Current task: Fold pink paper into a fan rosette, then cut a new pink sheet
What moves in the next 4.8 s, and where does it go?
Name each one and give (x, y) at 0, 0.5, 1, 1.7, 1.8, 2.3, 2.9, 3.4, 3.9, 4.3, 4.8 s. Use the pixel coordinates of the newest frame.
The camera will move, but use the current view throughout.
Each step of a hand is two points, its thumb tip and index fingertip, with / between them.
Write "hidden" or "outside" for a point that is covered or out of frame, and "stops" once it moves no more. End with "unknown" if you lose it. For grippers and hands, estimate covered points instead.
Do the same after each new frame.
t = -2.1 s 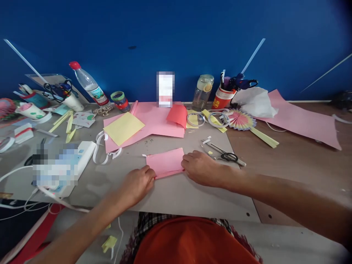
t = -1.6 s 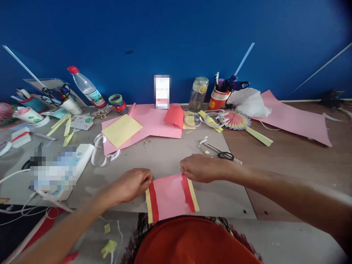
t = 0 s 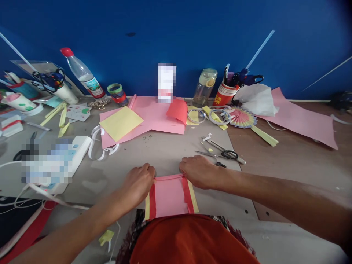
pink paper with red and yellow borders: (171, 197) (171, 198) (171, 199) (167, 158) (165, 130) (165, 164) (164, 163) (163, 162) (163, 161) (163, 162) (165, 169)
left hand: (153, 179)/(152, 179) (152, 178)/(153, 180) (153, 179)/(153, 183) (146, 155)/(148, 158) (139, 139)/(142, 144) (153, 180)/(154, 184) (150, 177)/(152, 182) (145, 179)/(151, 180) (146, 180)/(150, 182) (144, 178)/(149, 181) (148, 178)/(146, 184)
right hand: (192, 174)/(187, 174) (192, 176)/(184, 173) (189, 177)/(185, 176) (191, 145)/(187, 150) (193, 127)/(191, 135) (189, 172)/(188, 175) (188, 171)/(188, 173) (186, 171)/(188, 170) (192, 170)/(187, 174) (189, 169)/(186, 172) (192, 167)/(193, 172)

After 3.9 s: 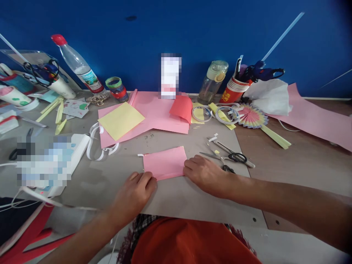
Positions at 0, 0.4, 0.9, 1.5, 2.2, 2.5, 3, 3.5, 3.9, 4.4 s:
pink paper with red and yellow borders: (166, 163) (165, 163) (168, 172) (173, 190) (172, 192) (173, 195) (173, 195) (173, 196) (175, 183) (173, 144)
left hand: (147, 183)/(152, 185) (145, 181)/(150, 184) (150, 182)/(148, 188) (149, 176)/(151, 180) (149, 184)/(151, 188) (148, 182)/(153, 188) (149, 181)/(150, 183) (149, 183)/(153, 182) (153, 177)/(153, 176) (149, 155)/(153, 156)
right hand: (196, 174)/(191, 177) (194, 173)/(189, 175) (198, 172)/(199, 176) (193, 168)/(191, 171) (197, 176)/(193, 179) (195, 175)/(191, 179) (191, 175)/(189, 174) (194, 177)/(188, 174) (195, 165)/(190, 166) (199, 141)/(196, 148)

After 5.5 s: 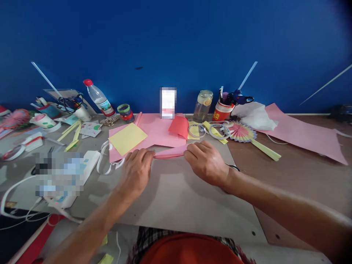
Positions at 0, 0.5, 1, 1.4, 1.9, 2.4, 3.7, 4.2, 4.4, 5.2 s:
pink paper with red and yellow borders: (170, 153) (169, 173) (168, 175) (168, 174) (168, 173) (169, 173) (174, 196) stops
left hand: (149, 158)/(154, 154) (151, 188)/(155, 191) (154, 186)/(156, 189) (154, 184)/(156, 190) (147, 190)/(154, 189) (149, 185)/(152, 188) (150, 194)/(157, 191) (148, 193)/(152, 198) (150, 189)/(154, 193) (155, 187)/(156, 188)
right hand: (191, 153)/(190, 160) (189, 184)/(190, 187) (188, 180)/(187, 185) (189, 178)/(189, 181) (193, 184)/(190, 186) (191, 181)/(188, 183) (199, 194)/(194, 194) (201, 191)/(194, 191) (195, 186)/(193, 189) (192, 183)/(190, 183)

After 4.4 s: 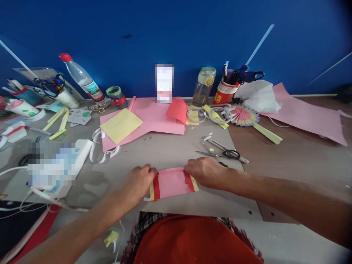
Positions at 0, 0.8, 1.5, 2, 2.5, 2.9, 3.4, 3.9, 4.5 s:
pink paper with red and yellow borders: (173, 183) (172, 184) (165, 146) (166, 166) (165, 164) (165, 164) (164, 161) (164, 162) (165, 166)
left hand: (147, 177)/(151, 180) (152, 175)/(153, 176) (144, 149)/(146, 152) (149, 179)/(153, 182) (151, 176)/(150, 178) (150, 174)/(152, 178) (147, 177)/(153, 175) (151, 174)/(151, 175) (148, 174)/(149, 176)
right hand: (193, 172)/(192, 175) (191, 169)/(188, 169) (188, 139)/(182, 141) (188, 171)/(186, 174) (184, 168)/(185, 168) (184, 168)/(185, 168) (184, 162)/(185, 166) stops

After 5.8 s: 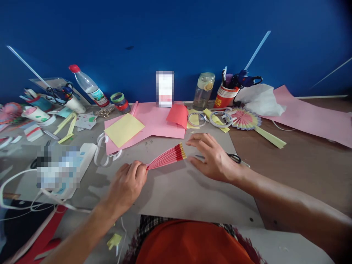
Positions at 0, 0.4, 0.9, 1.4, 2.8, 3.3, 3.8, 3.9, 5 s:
pink paper with red and yellow borders: (166, 158) (168, 159) (168, 162) (167, 167) (172, 187) (171, 182) (170, 183) (170, 182) (172, 179)
left hand: (144, 170)/(144, 172) (147, 170)/(148, 173) (148, 170)/(148, 174) (142, 162)/(142, 167) (156, 189)/(157, 189) (153, 179)/(153, 184) (157, 188)/(157, 185) (157, 186)/(157, 185) (159, 185)/(158, 188)
right hand: (190, 158)/(186, 144) (181, 165)/(177, 146) (184, 155)/(185, 158) (186, 148)/(187, 155) (187, 169)/(184, 170) (185, 166)/(184, 167) (187, 164)/(185, 166) (189, 165)/(185, 167) (189, 169)/(184, 168)

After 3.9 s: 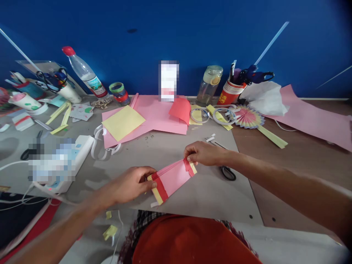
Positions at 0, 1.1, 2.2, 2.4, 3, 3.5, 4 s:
left hand: (159, 182)/(158, 181) (161, 181)/(159, 184) (158, 194)/(162, 172) (158, 191)/(163, 170) (158, 184)/(161, 171) (158, 174)/(163, 168) (159, 175)/(163, 166)
right hand: (191, 161)/(188, 163) (192, 166)/(186, 165) (194, 166)/(185, 165) (192, 165)/(187, 167) (186, 162)/(184, 166) stops

